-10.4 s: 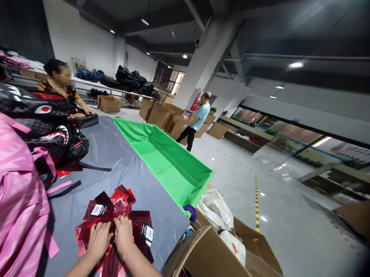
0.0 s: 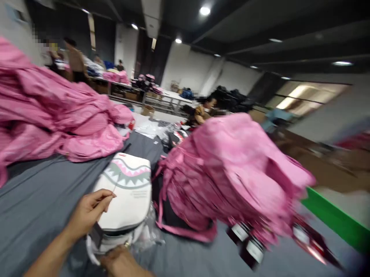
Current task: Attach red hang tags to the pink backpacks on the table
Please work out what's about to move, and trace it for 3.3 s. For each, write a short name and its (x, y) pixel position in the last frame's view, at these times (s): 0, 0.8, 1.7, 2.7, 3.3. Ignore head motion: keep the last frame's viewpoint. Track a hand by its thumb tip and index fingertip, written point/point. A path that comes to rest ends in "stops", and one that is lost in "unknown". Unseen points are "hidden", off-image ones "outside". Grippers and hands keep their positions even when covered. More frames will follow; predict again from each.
red hang tag with barcode: hidden outside (262, 259) (260, 241) hidden
left hand: (110, 198)/(111, 198) outside (254, 231)/(248, 230) (250, 224)/(247, 221) (250, 221)/(249, 219)

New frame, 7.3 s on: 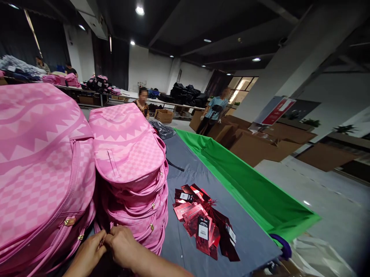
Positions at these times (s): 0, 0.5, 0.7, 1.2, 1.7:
red hang tag with barcode: (106, 253) (106, 255) (107, 260) (107, 262) outside
right hand: (108, 249)/(107, 242) (108, 248)/(108, 242) (110, 247)/(108, 242) (113, 240)/(107, 236) (112, 239)/(109, 240)

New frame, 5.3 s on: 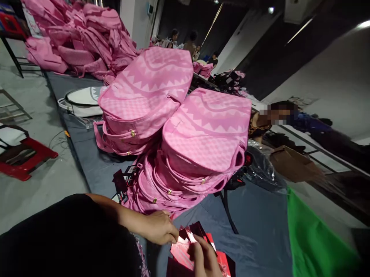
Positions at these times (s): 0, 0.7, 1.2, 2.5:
red hang tag with barcode: (182, 250) (116, 171) (116, 165) hidden
left hand: (174, 242)/(174, 244) (141, 157)/(143, 159) (142, 154)/(148, 158) (154, 164)/(154, 169)

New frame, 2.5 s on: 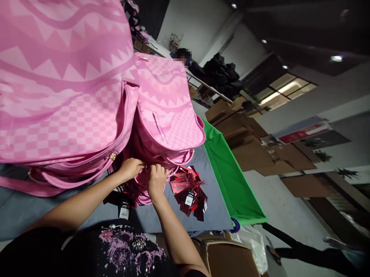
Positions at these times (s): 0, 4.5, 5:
left hand: (142, 166)/(144, 168) (140, 171)/(138, 171) (143, 176)/(142, 174)

